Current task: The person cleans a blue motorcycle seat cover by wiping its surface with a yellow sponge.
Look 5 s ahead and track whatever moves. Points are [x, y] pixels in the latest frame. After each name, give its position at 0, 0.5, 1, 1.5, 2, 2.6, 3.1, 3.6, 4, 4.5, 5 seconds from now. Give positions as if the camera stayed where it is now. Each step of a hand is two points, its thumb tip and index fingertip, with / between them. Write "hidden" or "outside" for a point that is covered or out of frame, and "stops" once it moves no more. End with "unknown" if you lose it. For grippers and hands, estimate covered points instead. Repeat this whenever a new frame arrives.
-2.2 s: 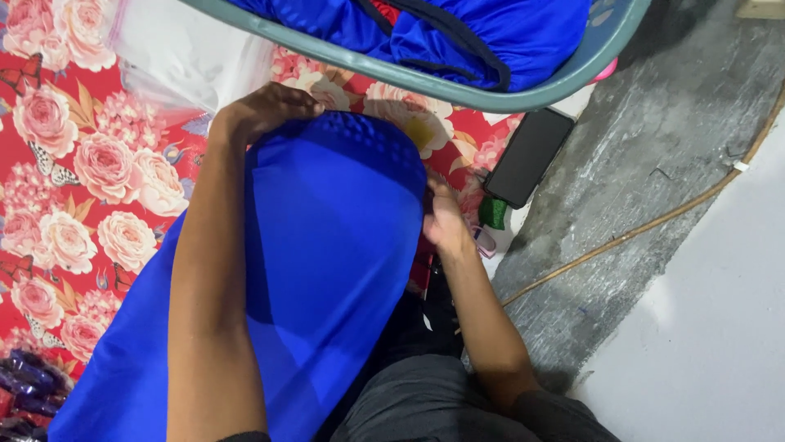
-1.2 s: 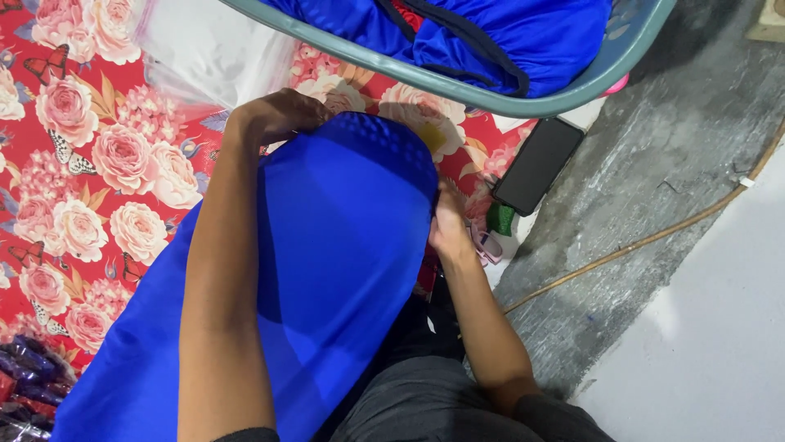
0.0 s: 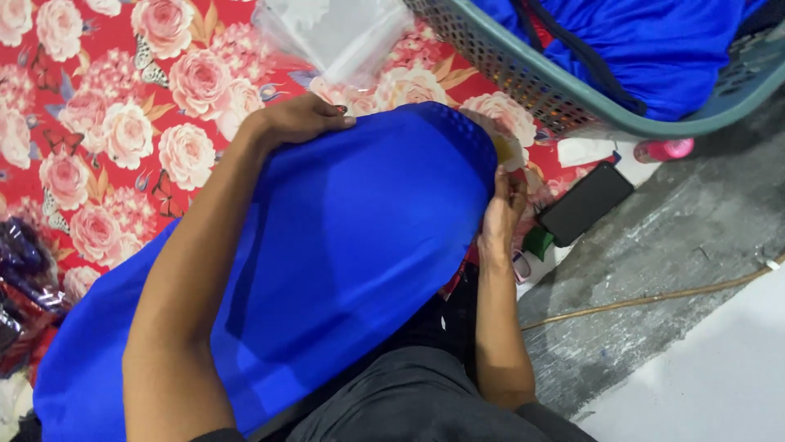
seat with blue fabric cover: [276, 273] [274, 286] [270, 296] [272, 290] [295, 284] [199, 345] [202, 362] [221, 356] [222, 350] [214, 356] [236, 347]
left hand: [349, 120]/[345, 128] [279, 144]/[280, 157] [275, 161]/[286, 159] [270, 129]/[282, 140] [273, 140]/[266, 143] [247, 427]/[216, 418] [266, 432]/[259, 433] [294, 436]/[286, 439] [260, 423]/[244, 428] [242, 434]/[235, 433] [289, 439]/[290, 438]
right hand: [500, 165]/[500, 173] [505, 168]/[497, 164] [505, 164]/[497, 158] [511, 161]/[500, 156] [516, 149]/[504, 140] [269, 280]/[253, 269] [146, 292]/[158, 284] [166, 280]/[173, 273] [168, 274]/[173, 267] [158, 279]/[166, 271] [168, 275]/[180, 270]

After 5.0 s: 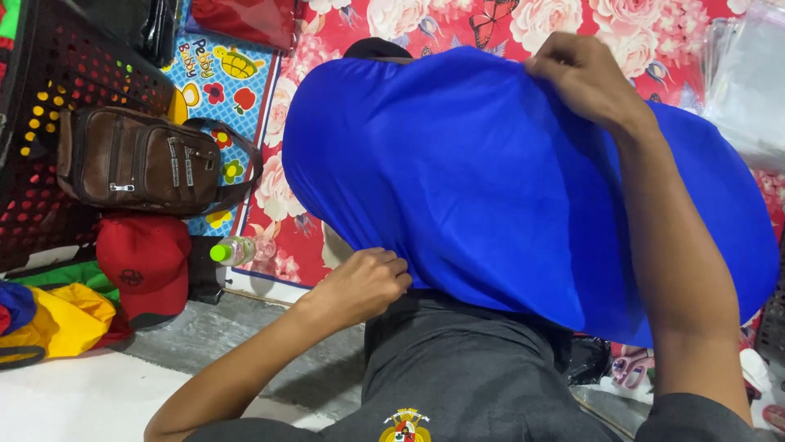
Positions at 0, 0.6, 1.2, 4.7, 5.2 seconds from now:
seat with blue fabric cover: [521, 196] [549, 191] [519, 183] [457, 164] [522, 183]
left hand: [397, 282]/[395, 281] [442, 309]/[422, 288] [421, 150]/[409, 85] [321, 83]/[280, 98] [404, 117]/[405, 78]
right hand: [534, 64]/[537, 75] [446, 198]/[444, 118] [588, 241]/[623, 187] outside [784, 249]/outside

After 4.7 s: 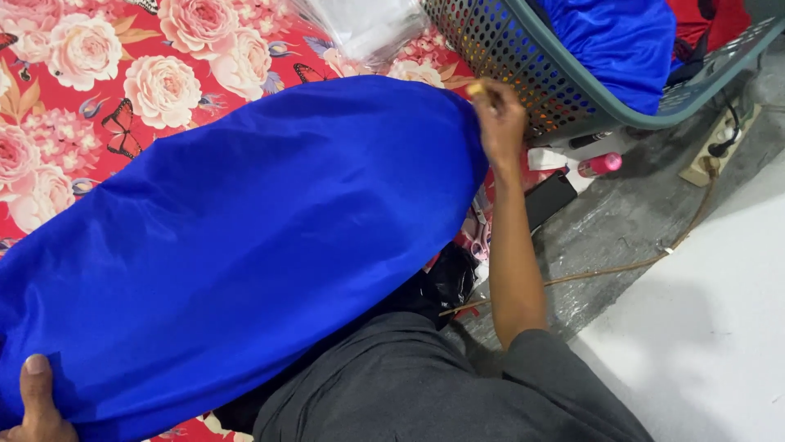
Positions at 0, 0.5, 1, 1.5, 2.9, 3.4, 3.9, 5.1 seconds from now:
seat with blue fabric cover: [239, 252] [233, 264] [246, 268] [240, 274] hidden hidden [252, 243] [254, 247]
yellow sponge: [478, 91] [416, 93] [359, 129] [419, 90] [468, 110] [514, 116] [466, 122] [432, 181]
left hand: [30, 360]/[21, 403] [57, 362]/[7, 352] [76, 360]/[23, 350] [81, 359]/[25, 349] unknown
right hand: [471, 100]/[476, 90] [418, 115]/[421, 97] [360, 150]/[357, 136] [434, 91]/[429, 89] [468, 124]/[474, 120] [517, 128]/[521, 125] [471, 137]/[473, 128] [448, 190]/[448, 182]

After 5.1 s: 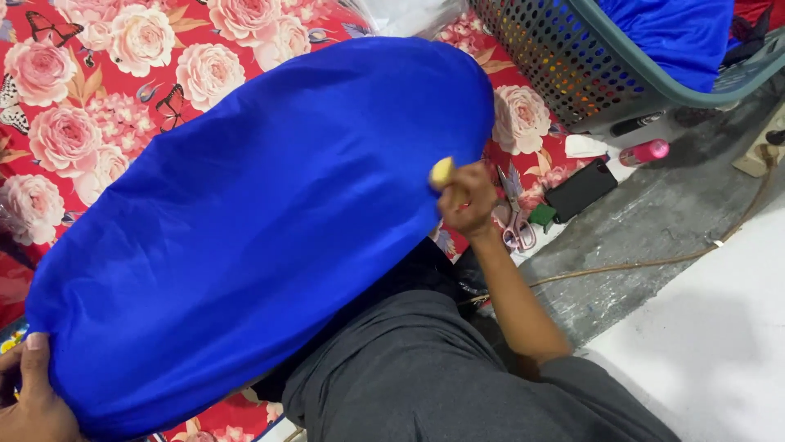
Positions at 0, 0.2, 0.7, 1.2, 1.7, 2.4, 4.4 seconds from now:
seat with blue fabric cover: [264, 233] [261, 235] [254, 247] [220, 277] [185, 303] [158, 332] [243, 255]
yellow sponge: [442, 173] [494, 137] [445, 116] [383, 91] [315, 64] hidden [494, 120]
left hand: [30, 341]/[35, 348] [26, 342]/[32, 352] [31, 347]/[27, 358] [24, 365]/[10, 373] [26, 371]/[5, 379] [22, 378]/[0, 387] [28, 364]/[44, 360]
right hand: [458, 183]/[458, 174] [491, 143]/[498, 143] [492, 105]/[493, 99] [397, 99]/[390, 88] [331, 74]/[323, 59] [381, 62]/[368, 51] [492, 136]/[500, 123]

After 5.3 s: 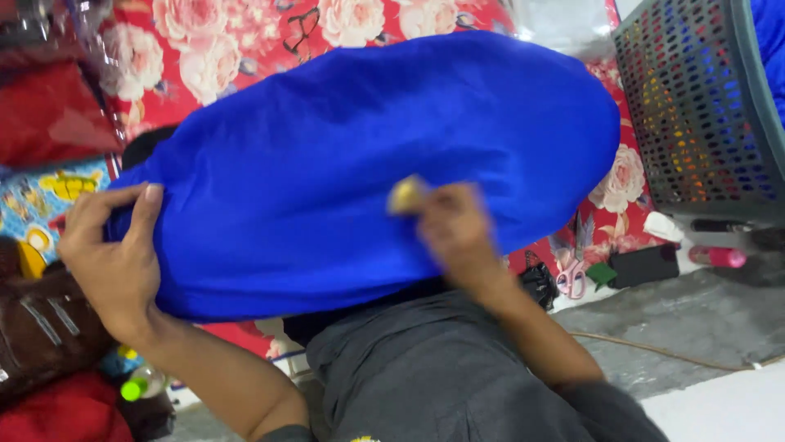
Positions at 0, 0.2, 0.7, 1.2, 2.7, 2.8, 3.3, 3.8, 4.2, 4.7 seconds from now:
seat with blue fabric cover: [362, 178] [347, 184] [365, 174] [354, 186] [354, 188] [362, 183] [370, 184] [389, 165] [376, 170] [378, 168]
yellow sponge: [406, 195] [554, 162] [234, 216] [343, 73] [339, 258] [371, 235] [594, 184] [405, 236] [460, 214] [307, 313]
left hand: [158, 192]/[142, 189] [151, 201]/[135, 200] [152, 194]/[137, 194] [157, 200]/[144, 201] [156, 196]/[139, 192] [160, 192]/[144, 191] [150, 197]/[135, 201] [125, 193]/[119, 196] [106, 198]/[97, 204] [102, 205]/[99, 206]
right hand: [424, 217]/[421, 200] [552, 175]/[560, 165] [271, 235]/[235, 218] [356, 92]/[348, 72] [367, 279]/[344, 265] [392, 247]/[376, 237] [587, 206]/[612, 192] [424, 248]/[417, 236] [480, 221]/[471, 223] [323, 320]/[319, 308]

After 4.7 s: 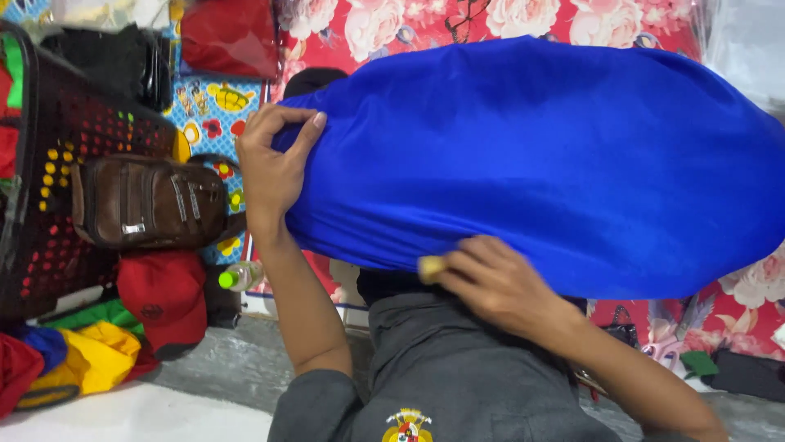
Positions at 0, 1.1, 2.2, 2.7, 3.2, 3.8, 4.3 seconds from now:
seat with blue fabric cover: [527, 169] [493, 174] [503, 186] [514, 189] [537, 196] [537, 186] [530, 183]
yellow sponge: [432, 269] hidden [274, 132] hidden hidden [327, 76] [313, 66]
left hand: [323, 117]/[320, 117] [270, 118]/[293, 104] [245, 205]/[254, 197] [263, 216]/[280, 204] [251, 211]/[256, 203] [350, 193]/[330, 171] [351, 181]/[330, 160]
right hand: [447, 280]/[442, 271] [397, 318]/[400, 319] [293, 114]/[287, 113] [256, 119]/[257, 122] [431, 62]/[426, 57] [339, 69]/[339, 60] [328, 64]/[331, 58]

